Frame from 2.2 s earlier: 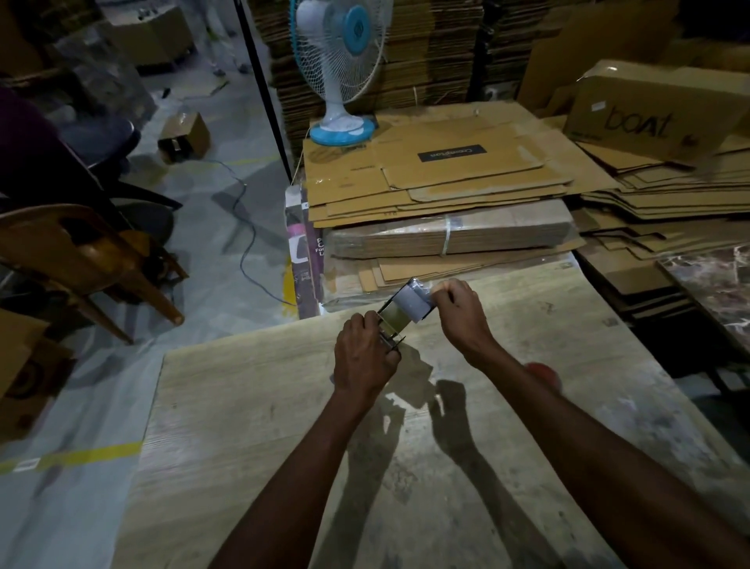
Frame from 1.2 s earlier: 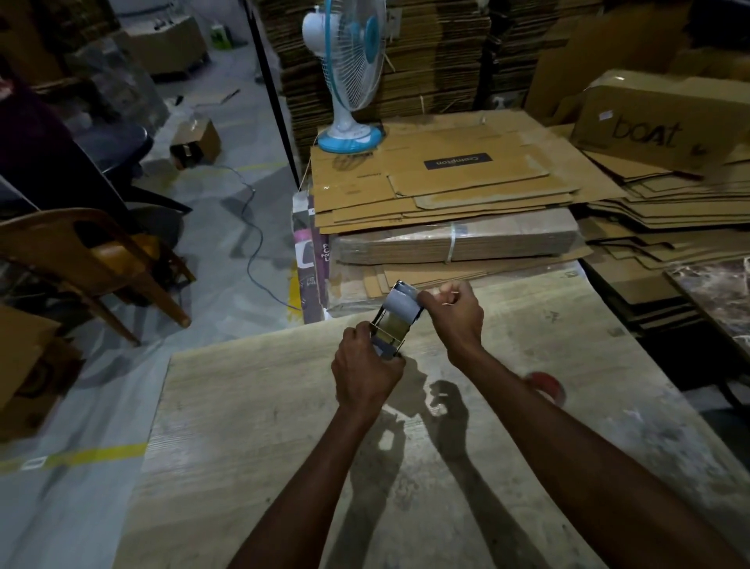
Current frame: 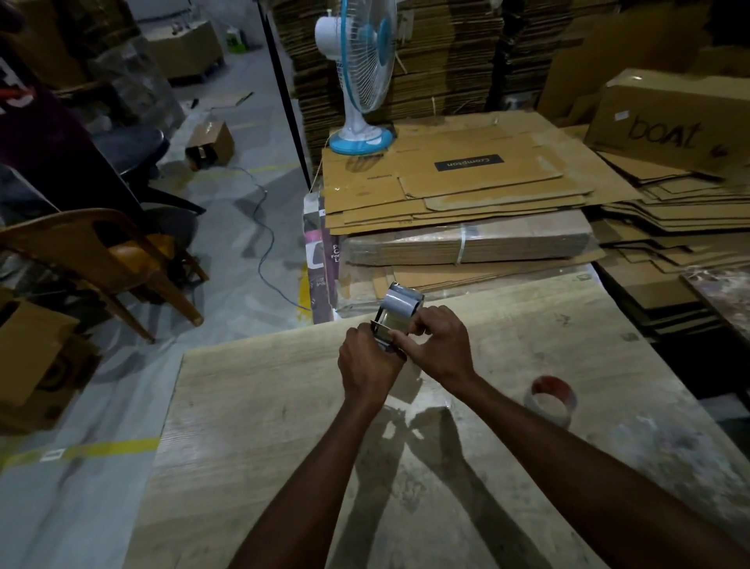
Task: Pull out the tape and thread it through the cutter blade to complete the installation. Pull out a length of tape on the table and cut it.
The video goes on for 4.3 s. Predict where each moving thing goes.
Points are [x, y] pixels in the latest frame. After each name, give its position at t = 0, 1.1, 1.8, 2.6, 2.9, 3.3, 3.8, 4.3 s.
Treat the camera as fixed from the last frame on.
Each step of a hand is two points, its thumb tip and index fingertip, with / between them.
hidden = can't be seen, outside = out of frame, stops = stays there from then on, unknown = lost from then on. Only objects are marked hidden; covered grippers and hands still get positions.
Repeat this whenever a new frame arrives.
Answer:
grey tape dispenser with tape roll: [395, 320] [408, 311] [434, 288] [451, 295] [454, 298] [454, 305] stops
left hand: [404, 340]/[380, 338] [419, 315]/[397, 323] [432, 292]/[437, 300] [377, 318]/[403, 349] [407, 323]/[421, 347] [396, 319]/[401, 323] [395, 315]/[407, 344] [423, 329]/[449, 358]
right hand: [399, 333]/[417, 333] [422, 334]/[395, 355] [447, 295]/[415, 309] [462, 296]/[451, 326] [468, 300]/[456, 336] [469, 315]/[462, 349] [474, 319]/[471, 352] [471, 313]/[466, 346]

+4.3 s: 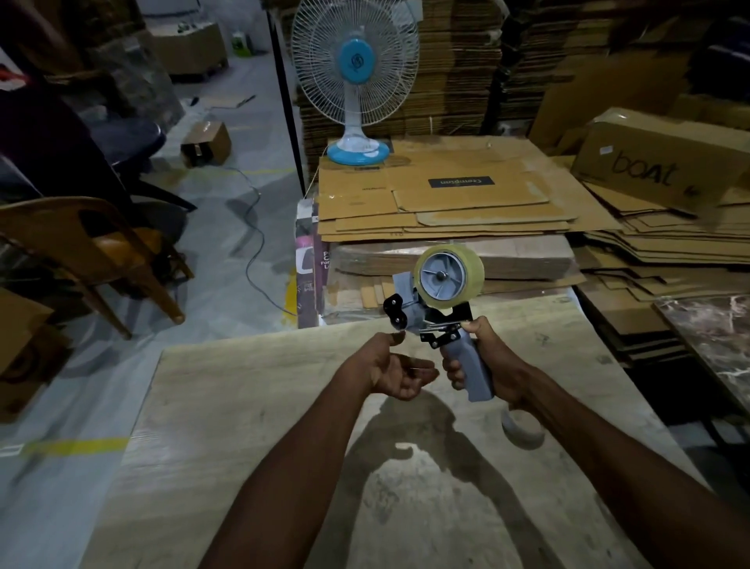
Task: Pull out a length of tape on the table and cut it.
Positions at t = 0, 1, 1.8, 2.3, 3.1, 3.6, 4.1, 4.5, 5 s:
grey tape dispenser with tape roll: [442, 318] [426, 331] [412, 370] [400, 398] [387, 397] [394, 393] [389, 392] [382, 390] [373, 384]
left hand: [406, 339]/[430, 369] [366, 321]/[375, 331] [363, 347]/[354, 360] [355, 380]/[349, 384] [352, 403]/[362, 380] [338, 456]/[357, 378] stops
right hand: [454, 326]/[447, 358] [443, 339]/[432, 376] [426, 371]/[427, 404] [415, 403]/[416, 435] [404, 401]/[407, 434] [403, 391]/[410, 435] [401, 382]/[409, 426] [392, 369]/[407, 412] [374, 380]/[391, 400]

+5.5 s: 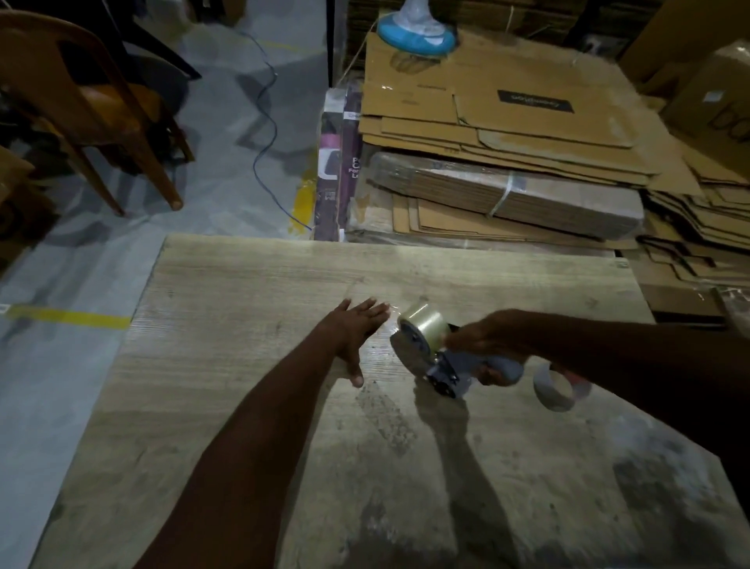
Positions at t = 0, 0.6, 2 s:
grey tape dispenser with tape roll: [443, 354] [486, 353] [514, 324]
left hand: [359, 384]/[386, 306] [360, 384]/[386, 306] [377, 379]/[382, 320]
right hand: [449, 339]/[450, 347] [504, 339]/[516, 367] [521, 329]/[491, 332]

